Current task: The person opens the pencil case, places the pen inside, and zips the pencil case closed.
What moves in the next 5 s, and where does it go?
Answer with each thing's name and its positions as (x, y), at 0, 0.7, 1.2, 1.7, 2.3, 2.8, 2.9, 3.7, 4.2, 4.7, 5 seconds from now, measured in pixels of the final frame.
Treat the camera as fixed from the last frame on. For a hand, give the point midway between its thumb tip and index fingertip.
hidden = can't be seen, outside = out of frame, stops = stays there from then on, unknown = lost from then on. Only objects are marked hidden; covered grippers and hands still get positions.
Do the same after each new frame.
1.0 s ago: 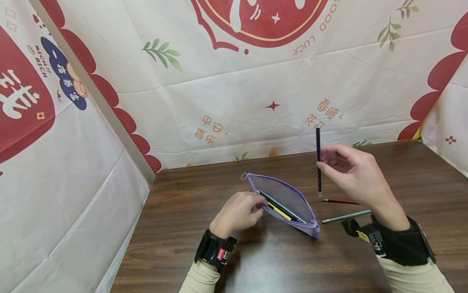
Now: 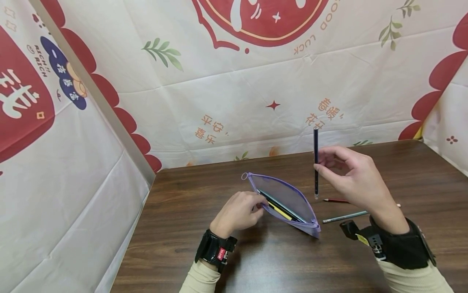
dark blue pencil: (316, 164) (308, 167) (300, 169) (300, 170) (289, 182) (286, 185) (286, 186) (284, 190) (284, 192) stops
right hand: (323, 164) (316, 168) (308, 170) (307, 172) (296, 181) (293, 184) (292, 185) (289, 189) stops

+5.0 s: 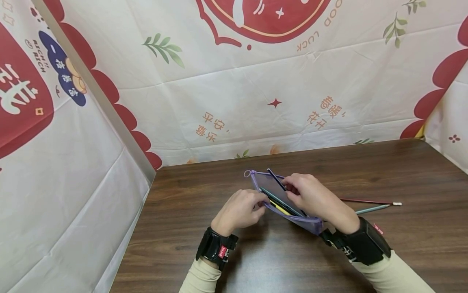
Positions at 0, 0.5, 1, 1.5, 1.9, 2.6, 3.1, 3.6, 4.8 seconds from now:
dark blue pencil: (287, 193) (278, 198) stops
right hand: (291, 189) (291, 189) (291, 191) (291, 198) (291, 198) (292, 197) (293, 196) (323, 177) (352, 185)

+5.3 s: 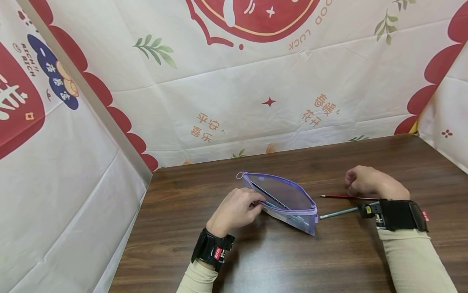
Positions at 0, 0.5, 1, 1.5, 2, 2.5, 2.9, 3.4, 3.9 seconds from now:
dark red pencil: (358, 198) (359, 197) (356, 194) (355, 194) (353, 189) (351, 189) (349, 186) (347, 179) (342, 172)
right hand: (355, 190) (359, 194) (360, 193) (358, 194) (354, 189) (353, 187) (351, 184) (347, 176) (345, 170)

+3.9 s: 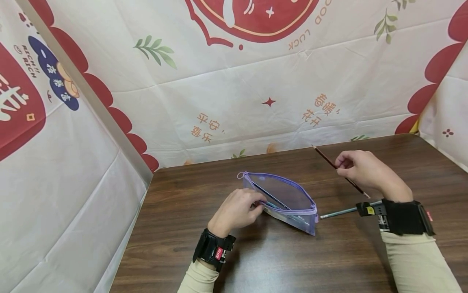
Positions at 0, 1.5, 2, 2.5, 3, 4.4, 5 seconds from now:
dark red pencil: (341, 172) (324, 159) (320, 157) (317, 156) (315, 154) (288, 181) (283, 191)
right hand: (345, 170) (331, 159) (326, 159) (324, 158) (321, 156) (293, 179) (288, 192)

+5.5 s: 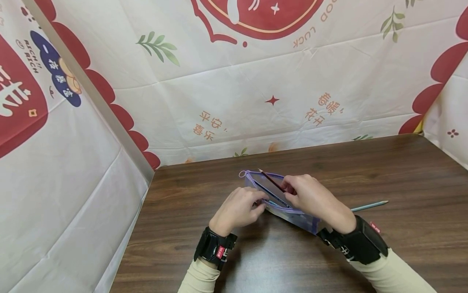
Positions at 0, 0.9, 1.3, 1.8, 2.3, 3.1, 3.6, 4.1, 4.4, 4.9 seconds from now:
right hand: (289, 194) (291, 194) (295, 188) (315, 177) (322, 180) (346, 197) (358, 206) (359, 207) (360, 206) (356, 204)

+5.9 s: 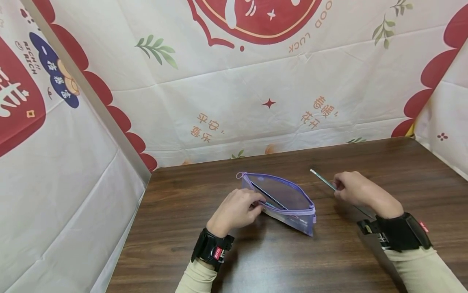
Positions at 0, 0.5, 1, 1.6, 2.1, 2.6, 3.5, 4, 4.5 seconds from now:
teal pencil: (341, 195) (337, 188) (329, 181) (313, 168) (314, 165) (311, 157) (310, 151) (303, 152) (298, 158)
right hand: (342, 192) (338, 187) (331, 178) (318, 167) (320, 163) (318, 157) (317, 152) (310, 155) (304, 160)

